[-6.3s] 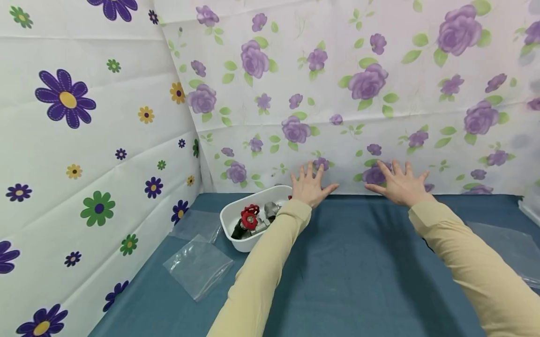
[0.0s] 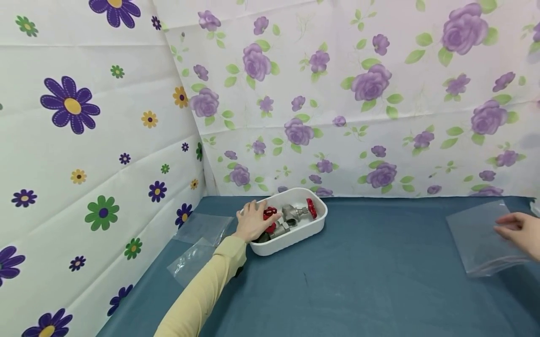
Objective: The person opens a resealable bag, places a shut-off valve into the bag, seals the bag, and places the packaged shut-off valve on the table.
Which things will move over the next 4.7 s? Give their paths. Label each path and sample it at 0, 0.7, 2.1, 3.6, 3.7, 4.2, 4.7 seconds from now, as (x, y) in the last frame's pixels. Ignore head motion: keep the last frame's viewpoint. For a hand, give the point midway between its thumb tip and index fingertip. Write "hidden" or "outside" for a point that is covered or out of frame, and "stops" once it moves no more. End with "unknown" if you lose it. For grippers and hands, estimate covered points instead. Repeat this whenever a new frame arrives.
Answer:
white plastic tray: hidden (311, 219) (337, 218) hidden (349, 221) stops
clear resealable bag: (486, 239) (469, 228) (430, 212) (391, 218) (390, 218) (389, 221) (387, 223)
steel shut-off valve with red handwheel: hidden (324, 212) (351, 214) hidden (366, 221) stops
right hand: (491, 223) (471, 214) (431, 199) (390, 206) stops

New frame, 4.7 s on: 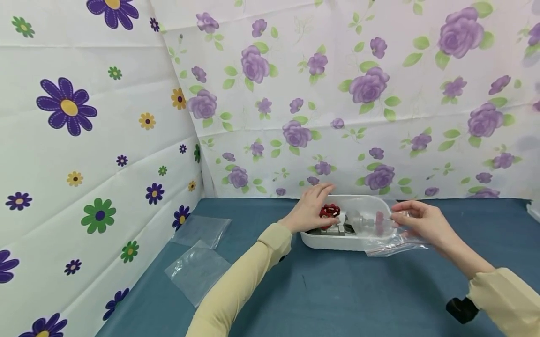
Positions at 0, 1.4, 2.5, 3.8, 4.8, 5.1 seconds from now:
clear resealable bag: (385, 225) (364, 231) (349, 209) (360, 224) (356, 236) (356, 240)
left hand: (333, 202) (332, 208) (329, 185) (344, 223) (371, 228) (367, 230)
right hand: (386, 210) (383, 212) (356, 229) (375, 204) (356, 210) (356, 211)

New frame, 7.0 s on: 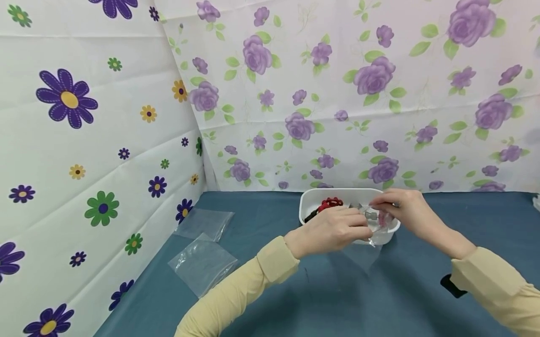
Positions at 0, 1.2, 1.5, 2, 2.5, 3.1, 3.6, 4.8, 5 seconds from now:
clear resealable bag: (364, 236) (362, 238) (360, 236) (356, 233) (348, 231) (331, 235) (329, 236) (344, 246) (345, 246)
left hand: (362, 236) (355, 213) (357, 217) (357, 221) (349, 220) (339, 222) stops

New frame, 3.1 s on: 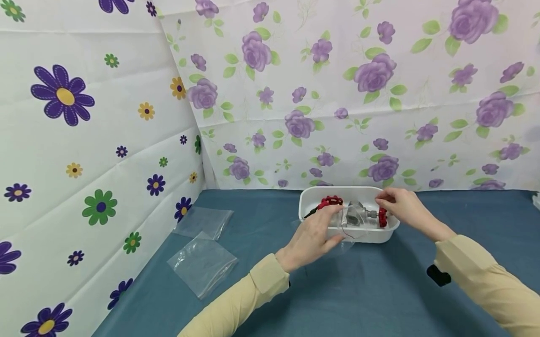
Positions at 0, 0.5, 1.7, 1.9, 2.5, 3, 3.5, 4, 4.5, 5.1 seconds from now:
clear resealable bag: (331, 234) (329, 235) (344, 245) (345, 245) (347, 246) (346, 250) (343, 250) (342, 242) (341, 240) (350, 243)
steel shut-off valve with red handwheel: (367, 215) (367, 215) (362, 212) (362, 211) (360, 211) (356, 212) (356, 213) (355, 212) (357, 203) (370, 190)
right hand: (369, 200) (373, 208) (367, 201) (361, 198) (356, 199) (353, 201) (352, 200) (350, 201) (353, 192) (366, 182)

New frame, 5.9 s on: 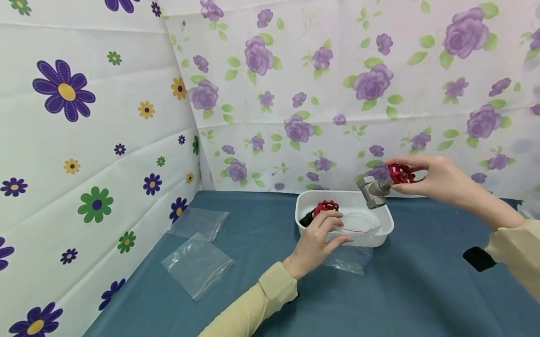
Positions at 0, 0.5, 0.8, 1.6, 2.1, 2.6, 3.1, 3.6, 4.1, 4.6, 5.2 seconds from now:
clear resealable bag: (350, 243) (350, 245) (350, 246) (350, 251) (353, 252) (352, 250) (355, 245) (353, 250) (352, 257) (351, 261) (355, 262)
steel shut-off valve with red handwheel: (384, 183) (374, 204) (373, 211) (369, 225) (366, 232) (363, 239) (363, 236) (362, 241) (360, 252) stops
left hand: (342, 232) (343, 233) (342, 233) (346, 235) (345, 235) (343, 239) (346, 249) (346, 242) (347, 244) (343, 249) (343, 247)
right hand: (384, 175) (377, 193) (375, 199) (364, 211) (358, 221) (352, 232) (354, 230) (353, 235) (351, 246) (353, 244) (367, 249)

